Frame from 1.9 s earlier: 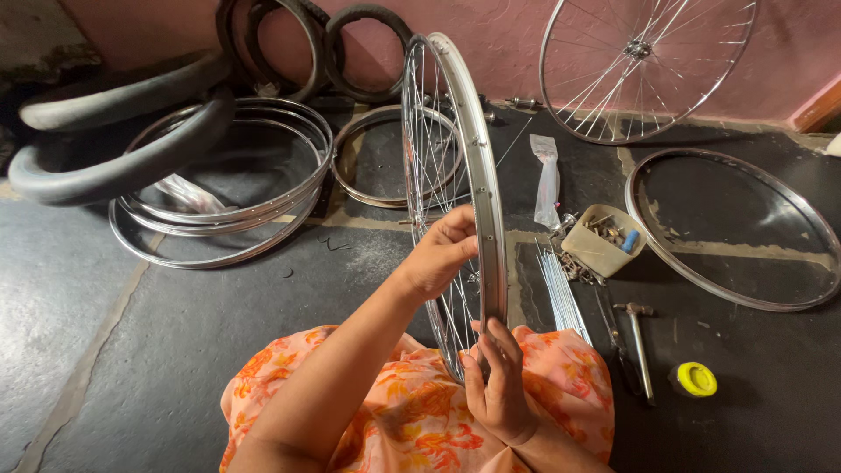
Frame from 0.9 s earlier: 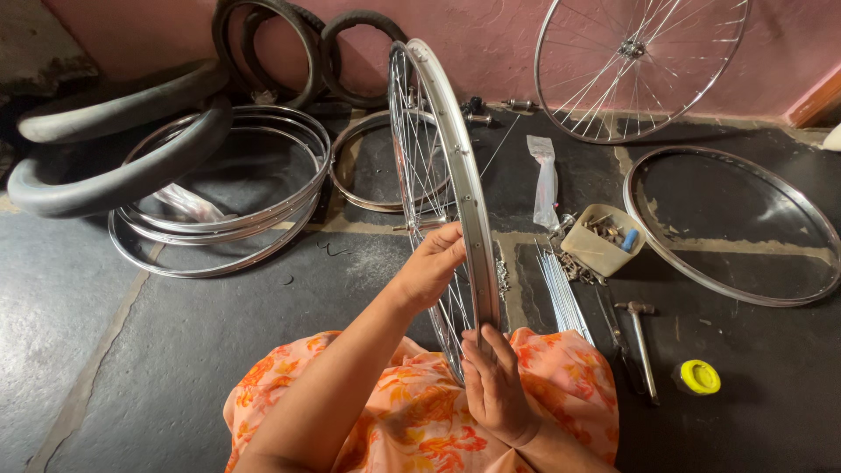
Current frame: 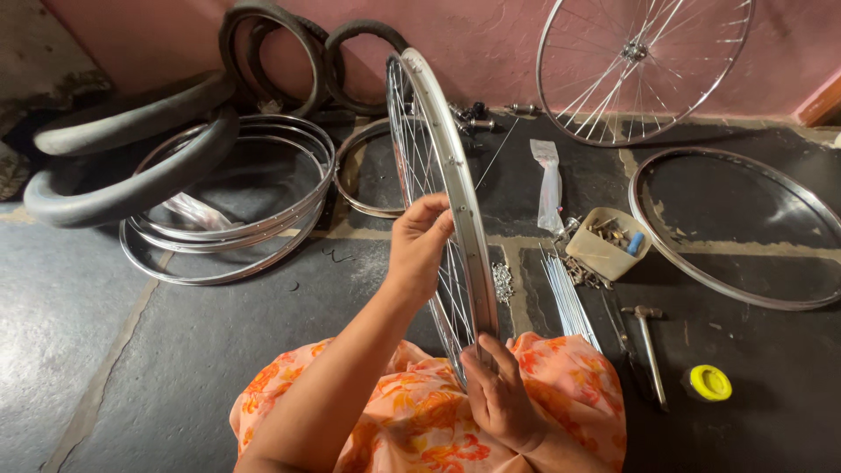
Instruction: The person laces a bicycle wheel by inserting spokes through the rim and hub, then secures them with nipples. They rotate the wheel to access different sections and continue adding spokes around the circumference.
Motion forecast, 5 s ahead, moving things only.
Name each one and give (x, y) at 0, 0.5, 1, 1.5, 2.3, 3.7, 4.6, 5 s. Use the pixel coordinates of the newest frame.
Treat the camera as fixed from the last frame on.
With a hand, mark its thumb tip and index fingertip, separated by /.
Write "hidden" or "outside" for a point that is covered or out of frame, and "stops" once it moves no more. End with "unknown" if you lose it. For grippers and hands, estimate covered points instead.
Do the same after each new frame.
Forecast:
partly laced silver bicycle wheel: (443, 223) (443, 221) (440, 221) (428, 203) (402, 198) (420, 196) (410, 206) (411, 213)
left hand: (456, 215)/(458, 205) (447, 196)/(459, 192) (454, 204)/(449, 167) (471, 222)/(402, 137) (347, 177)/(352, 106) (378, 202)/(389, 126) (354, 229)/(365, 183) (339, 304)/(345, 256)
right hand: (474, 375)/(467, 357) (478, 375)/(469, 355) (472, 379)/(466, 359) (444, 388)/(433, 363) (475, 202)/(475, 199) (414, 193)/(401, 161) (413, 160)/(401, 152) (412, 192)/(405, 186)

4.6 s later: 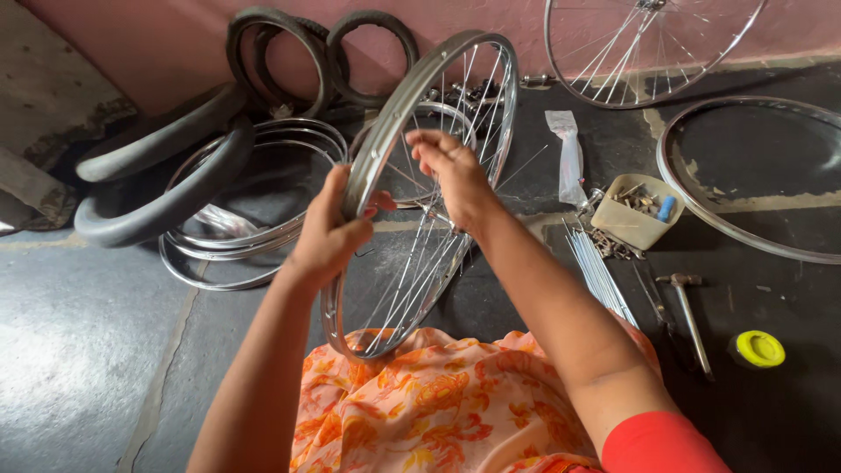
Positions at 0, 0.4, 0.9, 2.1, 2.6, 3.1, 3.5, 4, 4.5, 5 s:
partly laced silver bicycle wheel: (420, 194) (423, 201) (418, 197) (402, 171) (411, 174) (449, 174) (462, 197) (467, 196) (457, 206) (463, 202)
small silver spoke nipple: hidden hidden hidden hidden hidden hidden (501, 359) (504, 362) (514, 320) (527, 265)
left hand: (367, 223)/(372, 176) (361, 297)/(362, 250) (392, 214)/(404, 185) (332, 164)/(354, 139) (365, 162)/(378, 142) (484, 204)/(472, 191) (496, 262)/(514, 263) (500, 254)/(509, 257) (505, 262)/(515, 259) (512, 259)/(517, 259)
right hand: (419, 148)/(407, 141) (422, 180)/(414, 175) (411, 203)/(397, 191) (515, 287)/(520, 283) (514, 262)/(516, 259) (526, 316)/(521, 314) (510, 359)/(505, 352) (509, 361)/(507, 355) (585, 337)/(587, 332) (536, 265)/(531, 257)

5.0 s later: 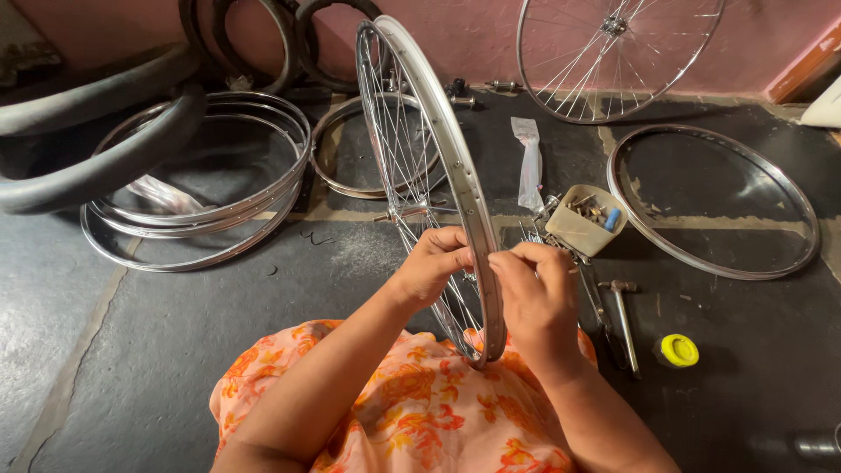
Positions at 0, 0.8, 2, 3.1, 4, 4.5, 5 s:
left hand: (474, 256)/(479, 256) (477, 251)/(485, 252) (476, 257)/(492, 248) (470, 259)/(485, 255) (462, 224)/(461, 213) (465, 225)/(464, 213) (476, 298)/(477, 292)
right hand: (498, 262)/(495, 254) (492, 258)/(495, 250) (497, 303)/(512, 262) (487, 349)/(506, 306) (472, 341)/(491, 309) stops

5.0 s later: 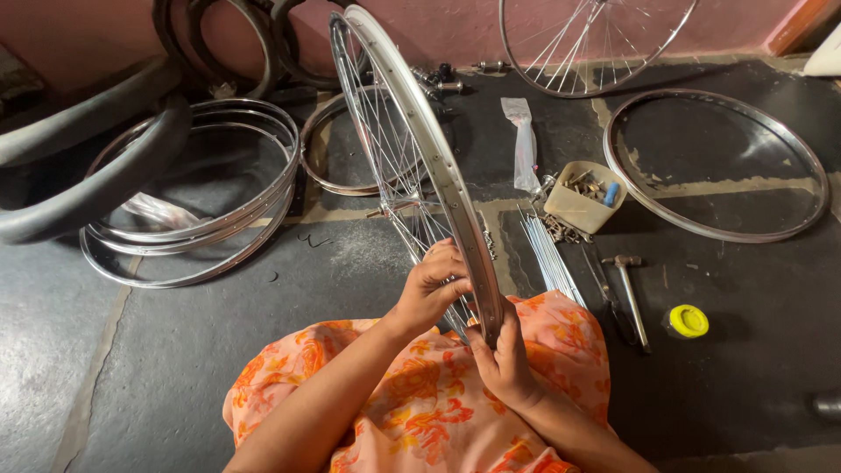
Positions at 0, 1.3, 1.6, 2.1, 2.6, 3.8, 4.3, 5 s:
partly laced silver bicycle wheel: (417, 187) (350, 165) (359, 166) (384, 169) (378, 175) (375, 182) (380, 173) (424, 177)
left hand: (475, 288)/(475, 282) (269, 273)/(264, 231) (293, 264)/(291, 228) (315, 277)/(319, 230) (304, 296)/(308, 250) (352, 234)/(360, 191) (350, 251)/(366, 226) (456, 203)/(451, 177)
right hand: (473, 333)/(487, 296) (399, 133)/(415, 97) (374, 185)/(343, 162) (385, 166)/(393, 167) (385, 156)/(376, 159) (479, 274)/(477, 273) (460, 266)/(464, 269) (472, 311)/(467, 310)

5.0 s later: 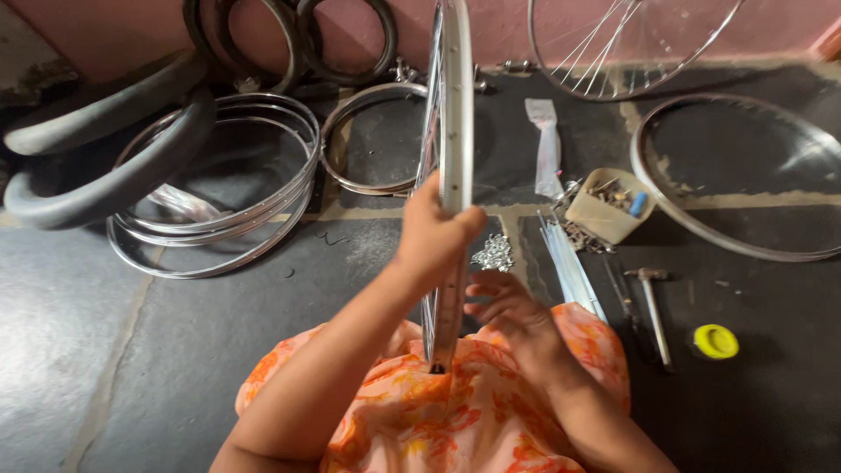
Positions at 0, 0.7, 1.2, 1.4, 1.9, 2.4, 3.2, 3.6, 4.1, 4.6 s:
partly laced silver bicycle wheel: (445, 184) (431, 201) (439, 205) (425, 204) (426, 202) (429, 205) (416, 208) stops
small silver spoke nipple: hidden (475, 351) hidden hidden hidden hidden hidden hidden (487, 262) (483, 259)
left hand: (477, 212)/(474, 184) (468, 237)/(480, 234) (481, 251)/(488, 261) (470, 246)/(479, 254) (459, 238)/(467, 241) (467, 234)/(473, 243) (478, 262)/(486, 263) (477, 262)/(478, 265) (476, 260)/(479, 259) (476, 256)/(481, 252)
right hand: (488, 322)/(483, 321) (483, 351)/(479, 347) (488, 363)/(482, 360) (485, 356)/(481, 352) (466, 345)/(464, 341) (478, 361)/(476, 358) (476, 362)/(477, 359) (552, 311)/(546, 302) (493, 265)/(496, 255) (494, 268)/(490, 254)

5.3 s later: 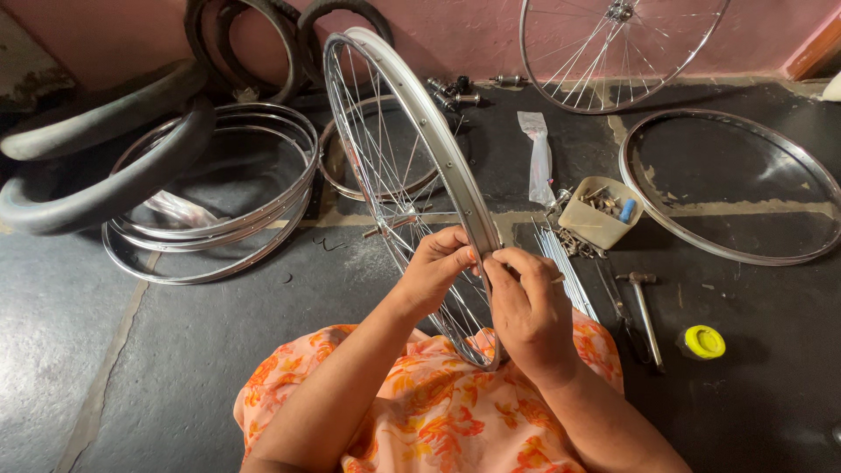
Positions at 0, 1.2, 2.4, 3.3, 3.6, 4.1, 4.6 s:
left hand: (476, 251)/(484, 247) (474, 262)/(490, 252) (470, 257)/(477, 246) (474, 260)/(475, 268) (475, 257)/(480, 260) (470, 259)/(476, 256) (477, 260)/(486, 256)
right hand: (490, 269)/(486, 256) (510, 314)/(534, 283) (489, 259)/(487, 247) (503, 277)/(504, 271) (500, 268)/(499, 259) (498, 266)/(497, 258) (492, 267)/(493, 258)

